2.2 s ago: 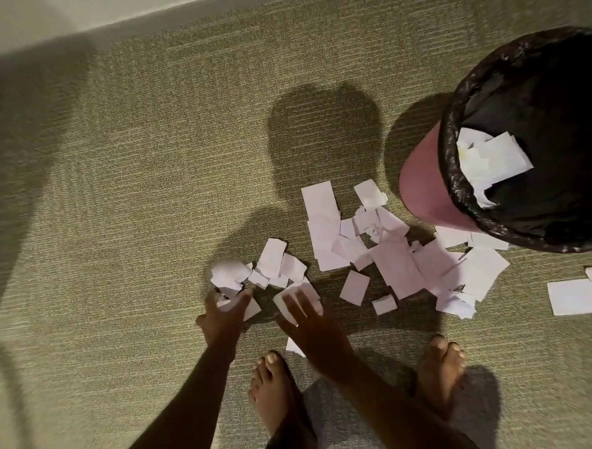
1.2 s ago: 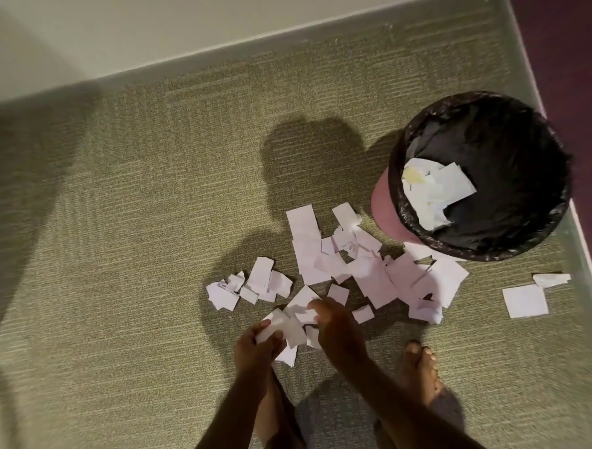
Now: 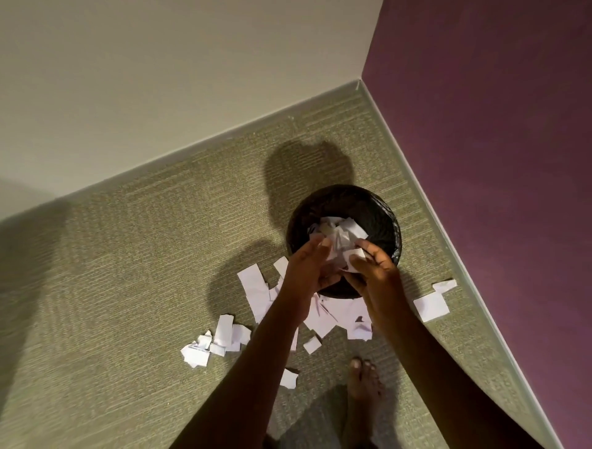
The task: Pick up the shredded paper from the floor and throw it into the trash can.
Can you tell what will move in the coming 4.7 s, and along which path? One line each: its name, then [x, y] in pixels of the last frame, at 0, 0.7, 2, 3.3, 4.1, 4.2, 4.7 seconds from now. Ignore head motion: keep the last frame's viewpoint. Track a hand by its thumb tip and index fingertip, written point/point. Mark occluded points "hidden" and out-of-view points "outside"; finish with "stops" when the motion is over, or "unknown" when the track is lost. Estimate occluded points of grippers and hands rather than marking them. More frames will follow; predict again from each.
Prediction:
bunch of torn paper pieces: [290, 375] [290, 375] [239, 372] [235, 380] [254, 366] [259, 354] [339, 275]
left hand: [329, 241]/[337, 238] [249, 350]/[248, 351] [247, 388]/[227, 370] [267, 379]/[256, 372] [277, 351]/[280, 342] [279, 338]/[285, 331] [330, 266]/[336, 260]
right hand: [353, 258]/[355, 241] [302, 349]/[303, 339] [281, 384]/[285, 368] [261, 359]/[261, 352] [288, 354]/[288, 341] [297, 344]/[297, 328] [350, 273]/[348, 263]

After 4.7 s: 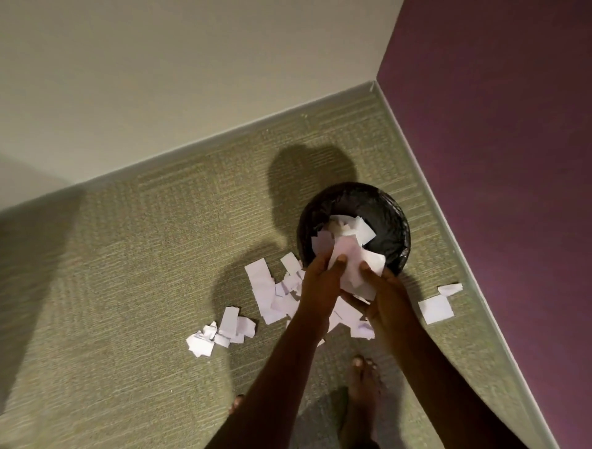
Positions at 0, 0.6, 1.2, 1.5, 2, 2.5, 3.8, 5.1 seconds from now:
rectangular paper piece: [436, 309] [436, 309] [436, 309] [436, 309] [431, 309] [439, 297] [331, 334] hidden
pale paper slip: [264, 291] [264, 291] [264, 291] [264, 291] [265, 292] [263, 295] [284, 313] hidden
left hand: [341, 259]/[346, 254] [334, 275]/[348, 298] [295, 313]/[279, 325] [287, 296]/[264, 305] [283, 299]/[253, 297] [275, 303]/[255, 297] [297, 328]/[289, 320] [265, 313]/[256, 304]
right hand: [360, 268]/[358, 259] [400, 294]/[395, 288] [425, 329]/[437, 326] [425, 321]/[447, 310] [425, 313]/[442, 307] [441, 296]/[442, 285] [322, 328]/[337, 315] [362, 301]/[360, 310]

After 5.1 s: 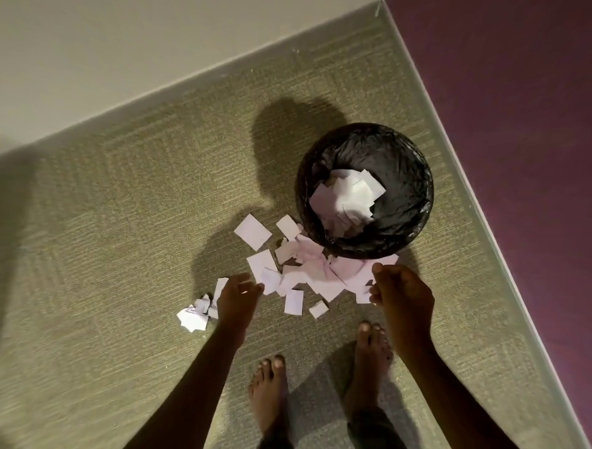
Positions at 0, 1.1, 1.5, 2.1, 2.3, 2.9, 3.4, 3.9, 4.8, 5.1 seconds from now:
large bunch of pinkish paper pieces: [319, 278] [319, 278] [319, 278] [314, 283] [314, 288] [319, 300] [348, 259] [354, 194] hidden hidden
left hand: [262, 285]/[251, 276] [270, 284]/[266, 263] [267, 274]/[264, 279] [307, 284]/[298, 279] [309, 287]/[298, 282] [314, 288]/[311, 288] [332, 238]/[332, 234] [332, 216]/[328, 211] [294, 305]/[288, 294] [306, 307]/[286, 291]
right hand: [377, 267]/[375, 278] [367, 307]/[372, 288] [370, 308]/[372, 297] [325, 284]/[333, 280] [322, 286]/[331, 280] [328, 294]/[333, 284] [361, 246]/[363, 230] [379, 231]/[387, 218] [341, 296]/[347, 288] [312, 299]/[326, 292]

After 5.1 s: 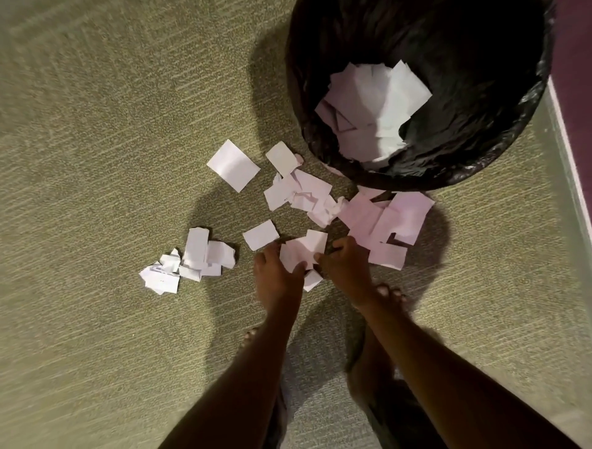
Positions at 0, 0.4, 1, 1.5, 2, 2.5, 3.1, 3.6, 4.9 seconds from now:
small bunch of pinkish paper scraps: [302, 252] [296, 251] [300, 259] [295, 257] [298, 263] [302, 275] hidden hidden hidden
left hand: [305, 267]/[279, 245] [303, 264]/[284, 244] [300, 266]/[282, 245] [299, 267]/[283, 243] [302, 264]/[297, 255] [298, 285]/[292, 261] [350, 178]/[342, 133] [400, 127]/[392, 74] [171, 294]/[142, 266]
right hand: [313, 256]/[332, 247] [303, 260]/[318, 244] [333, 278]/[339, 268] [323, 253]/[312, 230] [322, 266]/[321, 258] [313, 281]/[317, 272] [398, 158]/[399, 129] [433, 141]/[450, 92] [269, 259]/[253, 229]

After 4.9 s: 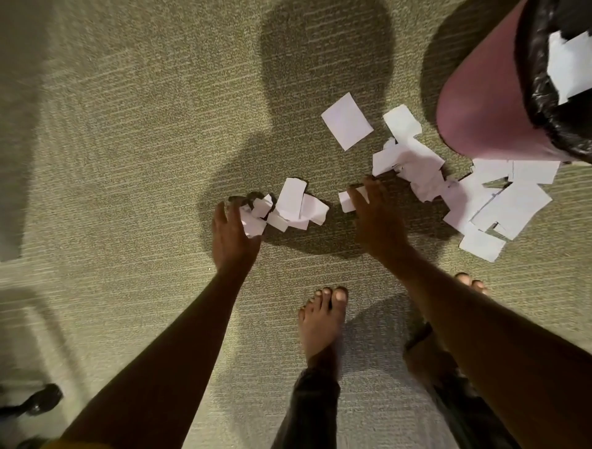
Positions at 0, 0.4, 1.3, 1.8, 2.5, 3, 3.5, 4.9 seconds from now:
crumpled white paper clump: [250, 223] [254, 223] [281, 248] [328, 244] outside hidden hidden hidden
small rectangular paper slip: [352, 199] [347, 202] [342, 213] [354, 225] outside hidden hidden hidden
cluster of white paper scraps: [294, 206] [294, 206] [294, 206] [294, 206] [294, 206] [294, 206] [294, 206] [290, 218]
left hand: [264, 237]/[241, 205] [267, 238]/[244, 205] [285, 247]/[276, 241] [337, 242]/[329, 237] outside [516, 144]/[471, 111] [280, 225]/[256, 202] [283, 237]/[279, 230]
right hand: [364, 223]/[354, 190] [368, 217]/[360, 197] [359, 220]/[354, 211] [354, 236]/[355, 229] outside outside [343, 194]/[346, 160] [295, 198]/[277, 196]

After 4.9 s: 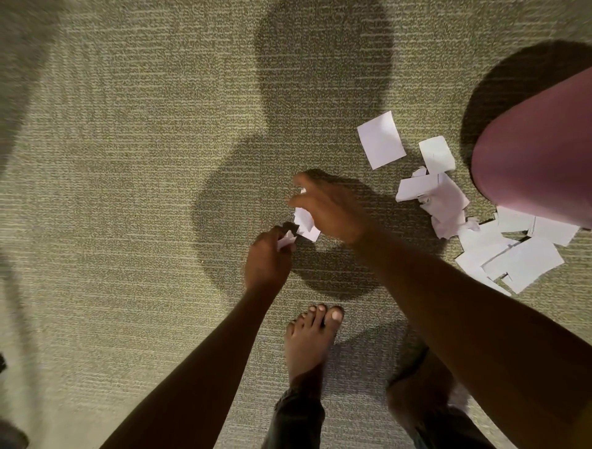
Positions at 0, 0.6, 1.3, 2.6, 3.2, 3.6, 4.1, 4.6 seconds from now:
cluster of white paper scraps: [302, 226] [330, 215] [349, 220] hidden hidden hidden hidden hidden
small white paper piece: [495, 286] [495, 286] [495, 286] [495, 286] [495, 286] [495, 286] [480, 288] [497, 289]
left hand: [291, 245]/[288, 236] [318, 229]/[304, 224] [342, 232]/[339, 224] outside [511, 173]/[482, 176] [415, 170]/[402, 135] [398, 168]/[383, 123] [387, 148]/[370, 150]
right hand: [314, 207]/[295, 201] [343, 225]/[352, 219] [353, 227]/[357, 223] outside outside [506, 319]/[514, 296] [482, 309]/[501, 286] [497, 289]/[502, 282]

